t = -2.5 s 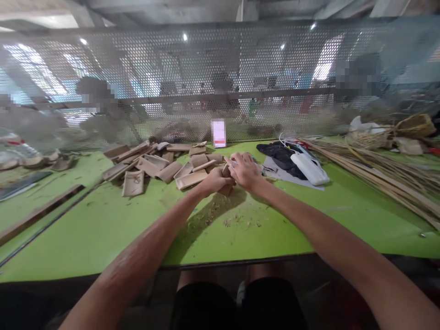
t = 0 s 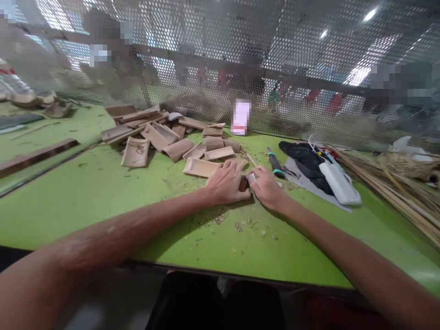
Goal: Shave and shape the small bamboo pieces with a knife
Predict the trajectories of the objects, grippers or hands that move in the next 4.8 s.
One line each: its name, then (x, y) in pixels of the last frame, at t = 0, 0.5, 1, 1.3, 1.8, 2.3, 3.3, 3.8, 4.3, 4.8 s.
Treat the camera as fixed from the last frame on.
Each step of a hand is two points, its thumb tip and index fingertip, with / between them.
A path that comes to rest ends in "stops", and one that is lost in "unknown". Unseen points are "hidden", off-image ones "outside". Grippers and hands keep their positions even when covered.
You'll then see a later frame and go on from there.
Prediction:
scrap of sandpaper with printed backing: (252, 180) (250, 180) (276, 188) (248, 176) (249, 177) (250, 180) (250, 181) (251, 180) (252, 178) (279, 192)
right hand: (247, 176)/(245, 181) (246, 176)/(246, 181) (243, 178)/(243, 183) (244, 176)/(242, 181) (244, 176)/(243, 183) (244, 177)/(244, 185) (245, 176)/(245, 183) (246, 179)/(246, 188) (247, 182)/(247, 189) (247, 182)/(248, 193)

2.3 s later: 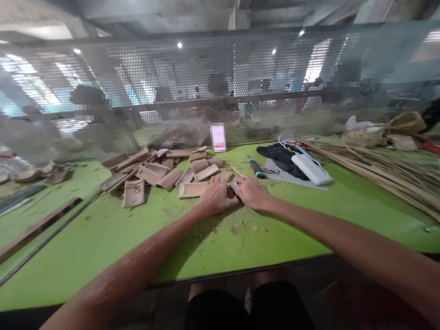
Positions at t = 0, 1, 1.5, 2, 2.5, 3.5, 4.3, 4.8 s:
scrap of sandpaper with printed backing: (235, 186) (236, 187) (236, 186) (236, 184) (261, 189) (242, 170) (246, 170) (250, 167)
left hand: (235, 196)/(225, 189) (236, 196)/(225, 186) (235, 197)/(225, 187) (234, 197)/(225, 189) (233, 196)/(224, 189) (232, 197)/(228, 191) (233, 203)/(227, 198) (234, 190)/(225, 191)
right hand: (229, 185)/(232, 192) (230, 184)/(233, 190) (231, 186)/(235, 194) (233, 189)/(235, 195) (233, 189)/(237, 198) (240, 169)/(239, 175) (247, 165)/(243, 174) (245, 168)/(244, 167)

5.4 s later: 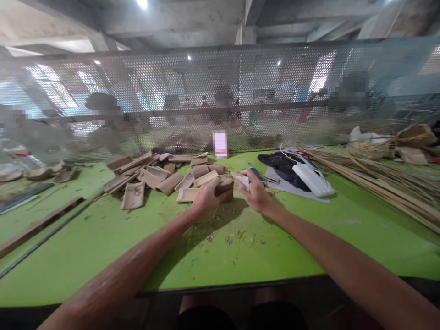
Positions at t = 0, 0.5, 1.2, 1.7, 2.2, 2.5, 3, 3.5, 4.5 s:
small curved bamboo piece: (225, 190) (225, 186) (219, 184) (221, 185) (221, 183) (220, 184) (214, 180) (219, 184) (216, 182)
scrap of sandpaper with printed backing: (243, 181) (236, 187) (251, 175) (249, 177) (249, 176) (247, 176) (237, 191) (242, 202) (246, 202)
thin pencil-like wooden stick: (235, 179) (235, 179) (235, 179) (235, 179) (235, 179) (235, 179) (235, 179) (235, 179) (244, 179)
left hand: (228, 191)/(224, 188) (231, 195)/(222, 177) (227, 193)/(224, 174) (225, 197)/(225, 172) (226, 193)/(221, 168) (224, 193)/(221, 177) (220, 188)/(215, 179) (218, 184)/(212, 179) (215, 181)/(210, 180)
right hand: (237, 181)/(231, 175) (232, 188)/(225, 175) (246, 175)/(242, 174) (244, 177)/(241, 176) (244, 179)/(242, 174) (244, 180)/(244, 168) (233, 188)/(232, 177) (241, 187)/(240, 186) (253, 179)/(249, 174)

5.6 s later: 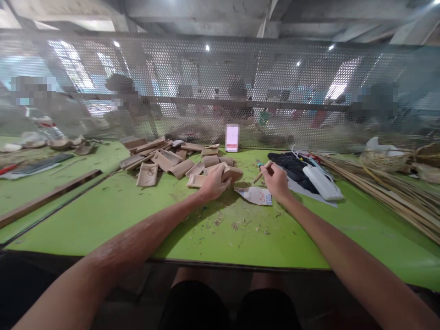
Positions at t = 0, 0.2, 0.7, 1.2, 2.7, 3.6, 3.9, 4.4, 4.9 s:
small curved bamboo piece: (232, 175) (232, 176) (234, 176) (234, 176) (235, 180) (234, 180) (235, 181) (236, 185) (237, 185)
thin pencil-like wooden stick: (262, 174) (269, 173) (268, 177) (265, 181) (262, 184) (258, 183) (258, 182) (258, 179) (257, 179)
left hand: (230, 178)/(228, 175) (229, 178)/(227, 176) (231, 180)/(228, 179) (231, 181)/(229, 179) (233, 183)/(229, 181) (231, 183)/(229, 182) (231, 185)/(229, 182) (233, 188)/(230, 184) (233, 188)/(231, 184)
right hand: (261, 166)/(264, 173) (268, 162)/(268, 168) (281, 154)/(284, 173) (277, 156)/(281, 174) (255, 165)/(264, 182) (257, 161)/(267, 176) (255, 156)/(266, 170) (259, 146)/(268, 161) (262, 150)/(270, 166)

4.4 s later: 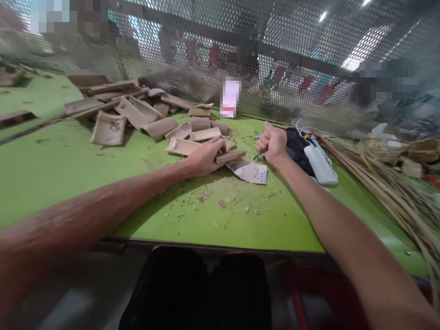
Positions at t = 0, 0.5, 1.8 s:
small curved bamboo piece: (230, 157) (231, 158) (221, 144)
thin pencil-like wooden stick: (260, 154) (260, 155) (270, 145)
left hand: (226, 160)/(224, 155) (226, 160)/(225, 155) (224, 153)/(234, 137)
right hand: (268, 112)/(274, 134) (271, 117)/(275, 140) (281, 130)/(276, 142)

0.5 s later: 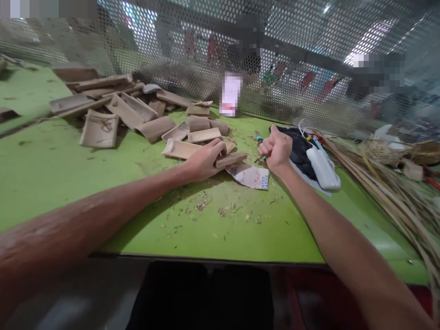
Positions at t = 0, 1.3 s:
small curved bamboo piece: (231, 160) (220, 146)
thin pencil-like wooden stick: (261, 158) (272, 147)
left hand: (226, 163)/(224, 157) (224, 155)/(234, 139)
right hand: (274, 118)/(277, 142) (283, 131)/(277, 144)

